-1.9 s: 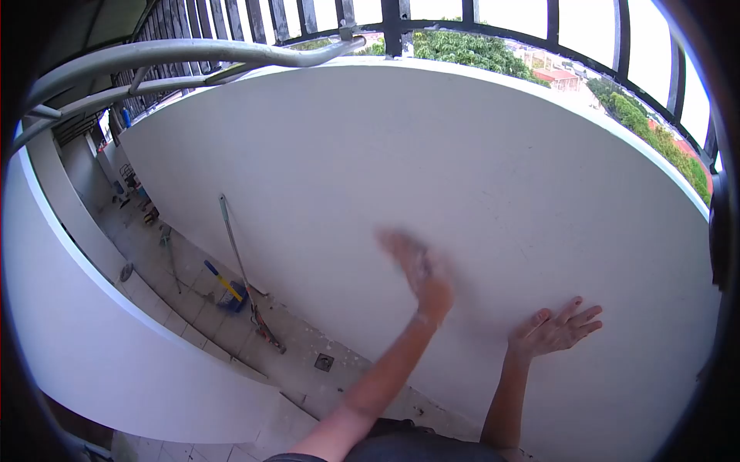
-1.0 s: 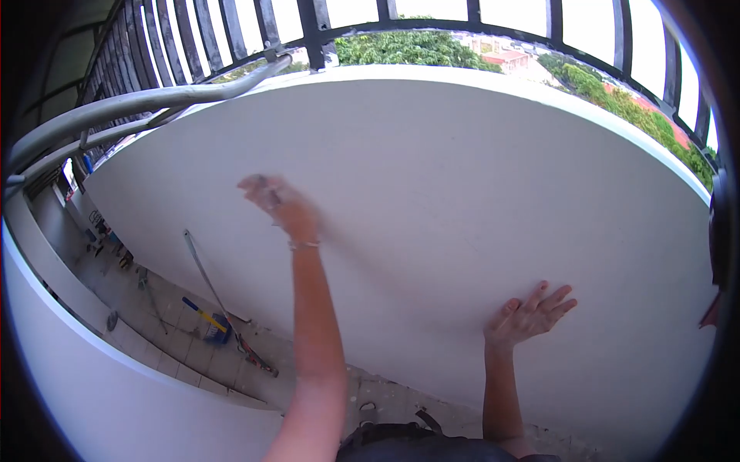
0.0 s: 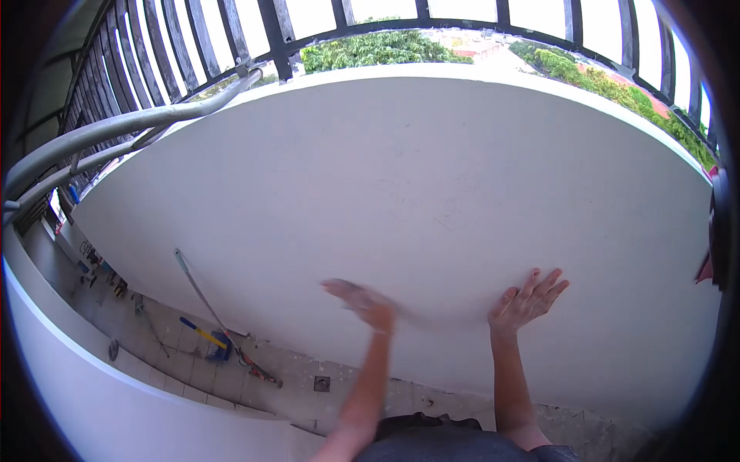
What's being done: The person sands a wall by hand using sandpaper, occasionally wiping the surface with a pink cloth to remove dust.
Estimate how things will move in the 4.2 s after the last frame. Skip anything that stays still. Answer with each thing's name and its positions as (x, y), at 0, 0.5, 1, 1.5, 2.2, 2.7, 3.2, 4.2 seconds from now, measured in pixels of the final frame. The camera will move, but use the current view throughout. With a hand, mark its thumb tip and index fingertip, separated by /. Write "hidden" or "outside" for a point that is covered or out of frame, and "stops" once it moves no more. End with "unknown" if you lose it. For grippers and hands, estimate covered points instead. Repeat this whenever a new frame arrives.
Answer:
gray sandpaper piece: (360, 297) (256, 239) (280, 207) (334, 215) (288, 216) (399, 258) (376, 300) (234, 183)
left hand: (365, 283)/(333, 280) (262, 228)/(242, 223) (292, 188)/(257, 168) (360, 204)/(311, 174) (291, 203)/(259, 199) (417, 246)/(375, 216) (388, 288)/(355, 279) (243, 161)/(216, 143)
right hand: (515, 288)/(540, 265) (515, 291)/(540, 268) (582, 272)/(611, 244) (579, 283)/(605, 258) unknown

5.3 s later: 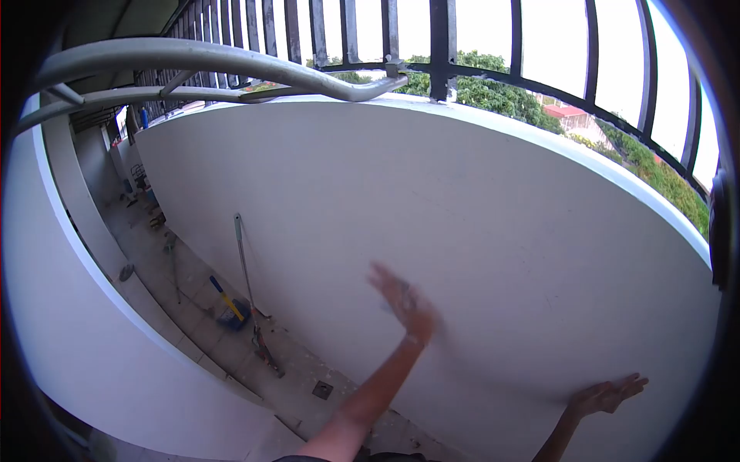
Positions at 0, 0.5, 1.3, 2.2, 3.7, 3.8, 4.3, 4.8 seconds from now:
gray sandpaper piece: (400, 297) (338, 235) (440, 255) (472, 338) (497, 339) (491, 300) (448, 317) (447, 317)
left hand: (412, 282)/(384, 265) (339, 226)/(323, 210) (461, 246)/(430, 218) (480, 356)/(491, 326) (511, 337)/(508, 312) (511, 284)/(475, 260) (460, 318)/(452, 296) (456, 305)/(425, 287)
right hand: (611, 383)/(639, 374) (613, 382)/(640, 372) (611, 383)/(639, 374) (611, 380)/(638, 368) (639, 405)/(662, 392) stops

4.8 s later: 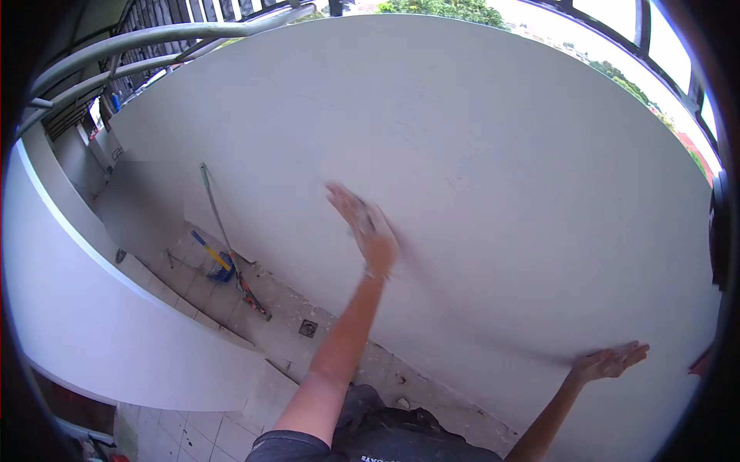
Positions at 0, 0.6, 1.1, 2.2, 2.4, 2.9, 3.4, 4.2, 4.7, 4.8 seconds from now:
gray sandpaper piece: (361, 217) (319, 178) (341, 239) (257, 138) (314, 232) (293, 198) (317, 173) (305, 160) (395, 265) (402, 263)
left hand: (367, 204)/(335, 187) (327, 163)/(296, 153) (346, 225)/(323, 224) (255, 121)/(240, 117) (321, 226)/(302, 221) (298, 187)/(281, 187) (321, 155)/(295, 140) (306, 144)/(286, 141) (414, 272)/(386, 242) (426, 263)/(396, 232)
right hand: (613, 351)/(640, 340) (590, 305)/(626, 310) (552, 285)/(598, 278) (551, 283)/(592, 278) (550, 283)/(590, 276) (552, 284)/(591, 275) (558, 287)/(595, 278) (539, 277)/(583, 271) (437, 324)/(427, 304) (452, 348)/(458, 328)

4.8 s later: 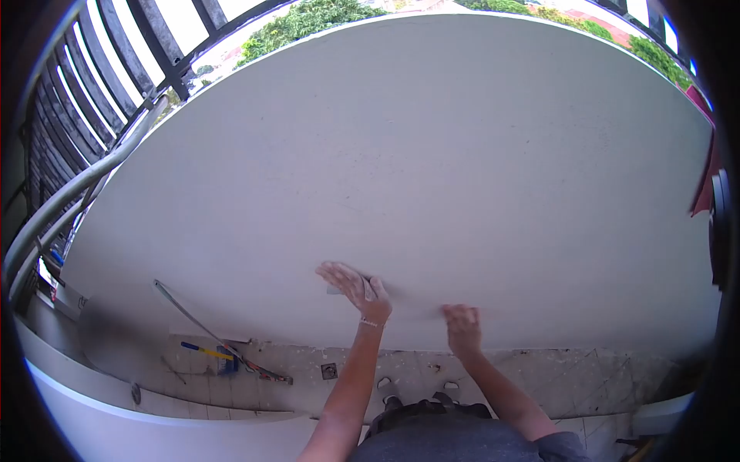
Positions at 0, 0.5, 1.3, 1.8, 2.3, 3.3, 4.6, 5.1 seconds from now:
gray sandpaper piece: (350, 286) (374, 284) (325, 258) (298, 262) (364, 274) (497, 259) (440, 210) (382, 234)
left hand: (372, 275)/(330, 264) (403, 286)/(402, 268) (324, 237)/(282, 243) (300, 247)/(276, 250) (394, 271)/(382, 246) (513, 253)/(543, 236) (470, 207)/(449, 162) (402, 210)/(348, 184)
right hand: (450, 325)/(445, 306) (548, 278)/(582, 251) unknown

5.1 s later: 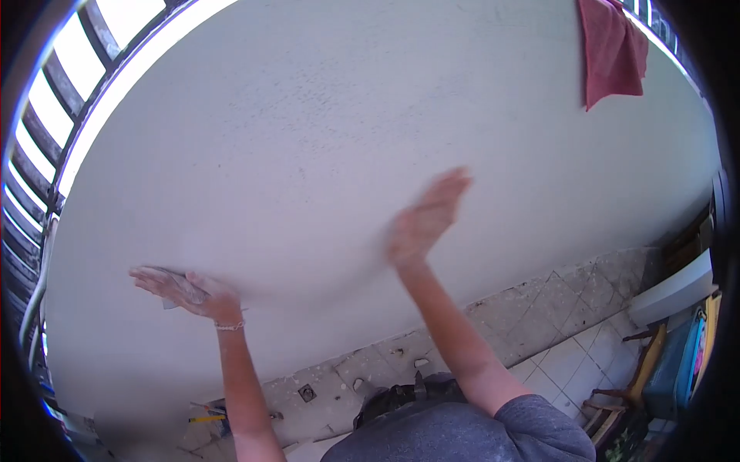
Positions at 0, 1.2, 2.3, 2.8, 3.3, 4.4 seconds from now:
gray sandpaper piece: (180, 290) (271, 316) (226, 316) (248, 332) (243, 329) (254, 332)
left hand: (189, 263)/(142, 263) (277, 310)/(260, 297) (230, 297)/(200, 301) (239, 327)/(243, 335) (257, 324)/(230, 323) (248, 323)/(233, 332)
right hand: (401, 210)/(446, 175) (474, 265)/(494, 239) (163, 289)/(132, 301) (177, 294)/(145, 305) (178, 300)/(145, 304) (185, 299)/(149, 306)

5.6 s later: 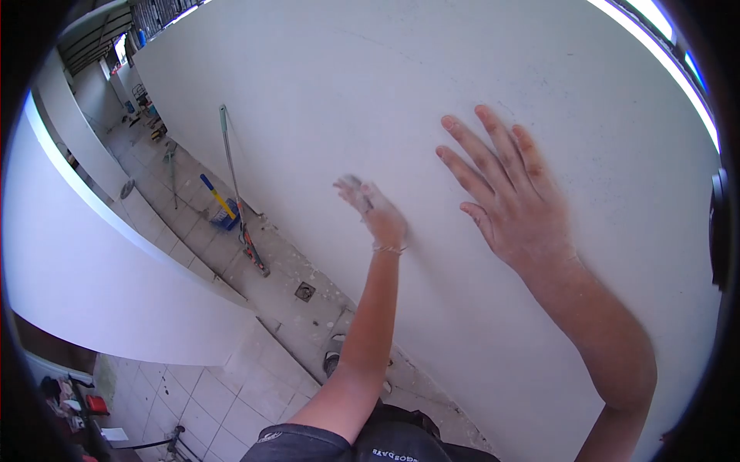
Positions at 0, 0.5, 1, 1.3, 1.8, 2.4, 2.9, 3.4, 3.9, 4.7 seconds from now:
gray sandpaper piece: (362, 195) (376, 194) (443, 263) (394, 249) (366, 184) (319, 154) (311, 129) (346, 167) (366, 215) (295, 152)
left hand: (366, 190)/(346, 182) (386, 182)/(355, 168) (456, 259)/(418, 240) (401, 243)/(374, 228) (377, 167)/(345, 152) (326, 143)/(307, 130) (318, 117)/(295, 102) (360, 160)/(332, 137) (373, 204)/(347, 196) (295, 139)/(287, 142)
right hand: (462, 207)/(446, 147) (477, 206)/(457, 151) (501, 206)/(479, 152) (500, 204)/(479, 156) (510, 239)/(490, 192) (504, 232)/(493, 191) (499, 232)/(495, 188) (495, 231)/(482, 189) (414, 162)/(383, 120) unknown

